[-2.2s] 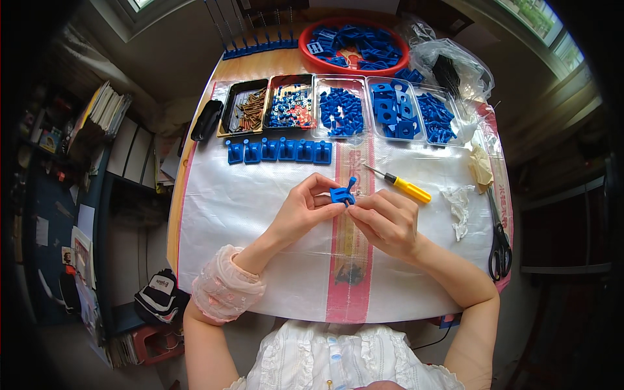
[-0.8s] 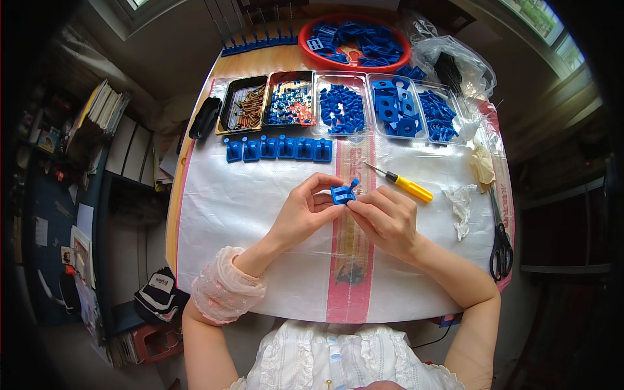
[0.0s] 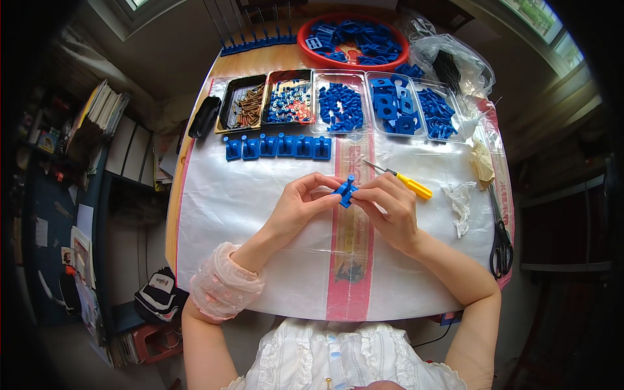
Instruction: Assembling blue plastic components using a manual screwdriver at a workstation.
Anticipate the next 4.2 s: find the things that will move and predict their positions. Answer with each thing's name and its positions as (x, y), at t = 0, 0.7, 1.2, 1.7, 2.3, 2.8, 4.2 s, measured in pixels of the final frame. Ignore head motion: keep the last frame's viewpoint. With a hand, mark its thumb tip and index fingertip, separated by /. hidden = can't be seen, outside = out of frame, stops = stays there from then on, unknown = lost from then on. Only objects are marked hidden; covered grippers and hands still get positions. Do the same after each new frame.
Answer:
left hand: (339, 198)/(341, 188) (340, 202)/(343, 190) (344, 199)/(350, 189) (350, 187)/(354, 184) (348, 188)/(355, 184) (347, 192)/(353, 183) (341, 199)/(342, 190)

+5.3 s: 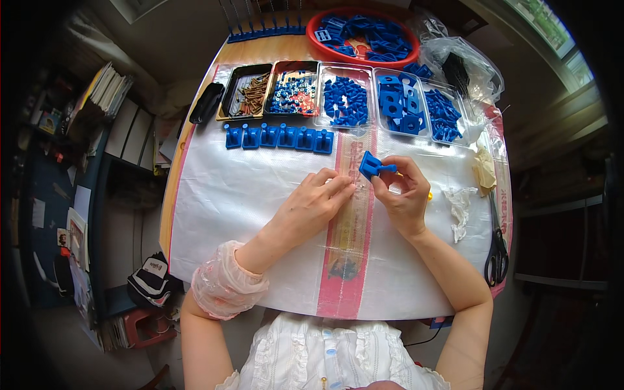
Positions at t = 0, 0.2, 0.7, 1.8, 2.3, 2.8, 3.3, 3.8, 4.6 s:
blue plastic assembly: (372, 167) (374, 165) (372, 165) (372, 164) (372, 165) (343, 204) (342, 198) (341, 195) (334, 170)
left hand: (334, 204)/(356, 182) (340, 203)/(361, 179) (349, 213)/(364, 193) (349, 200)/(352, 194) (346, 179)/(349, 176) (339, 192)/(345, 186) (337, 207)/(344, 187) (340, 206)/(343, 184) (328, 178)/(328, 166)
right hand: (373, 177)/(382, 162) (373, 176)/(383, 160) (373, 176)/(382, 160) (373, 174)/(382, 159) (370, 179)/(379, 163) (351, 215)/(351, 197) (351, 208)/(349, 189) (353, 203)/(346, 185) (370, 181)/(367, 168)

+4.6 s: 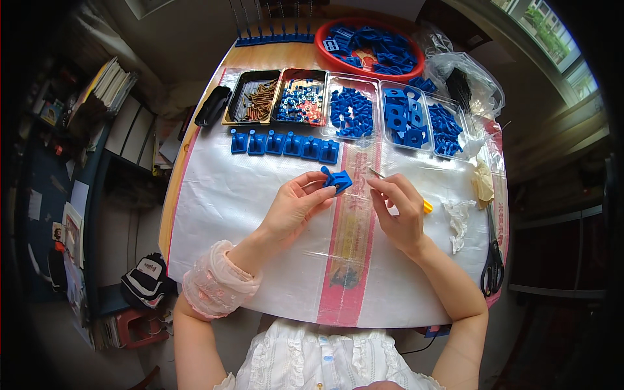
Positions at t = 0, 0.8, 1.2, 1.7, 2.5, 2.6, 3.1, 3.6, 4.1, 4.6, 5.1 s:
yellow-handled screwdriver: (402, 189) (399, 182) (384, 208) (376, 221) (373, 222) (373, 222) (374, 223) (374, 219) stops
right hand: (372, 193)/(371, 180) (408, 197)/(412, 191) (385, 222)/(397, 207) (376, 230)/(384, 220) (376, 232)/(378, 222) (376, 232)/(377, 221) (371, 231)/(383, 224) (372, 229)/(379, 216) (375, 226)/(382, 219) (372, 230)/(383, 219) (374, 228)/(381, 213)

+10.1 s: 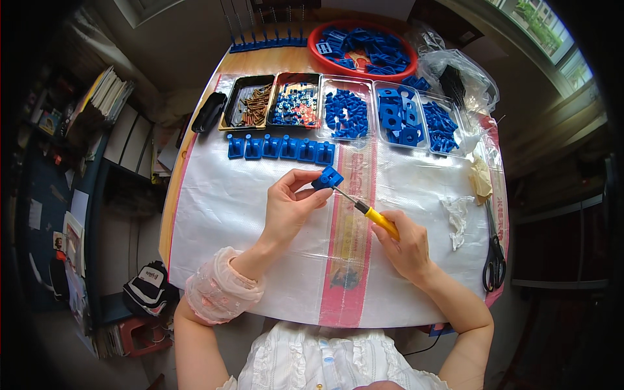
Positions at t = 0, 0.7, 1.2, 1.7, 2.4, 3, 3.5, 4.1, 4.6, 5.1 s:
blue plastic assembly: (328, 178) (329, 179) (328, 178) (331, 182) (333, 186) (332, 192) (335, 196) stops
yellow-handled screwdriver: (369, 212) (369, 212) (368, 212) (371, 214) (373, 219) (376, 215) (381, 213) (378, 217) stops
left hand: (329, 191)/(322, 176) (330, 191)/(323, 175) (328, 191)/(321, 175) (333, 195)/(325, 177) (336, 199)/(332, 178) (338, 201)/(338, 181) (333, 191)/(339, 186) (335, 193)/(339, 189) stops

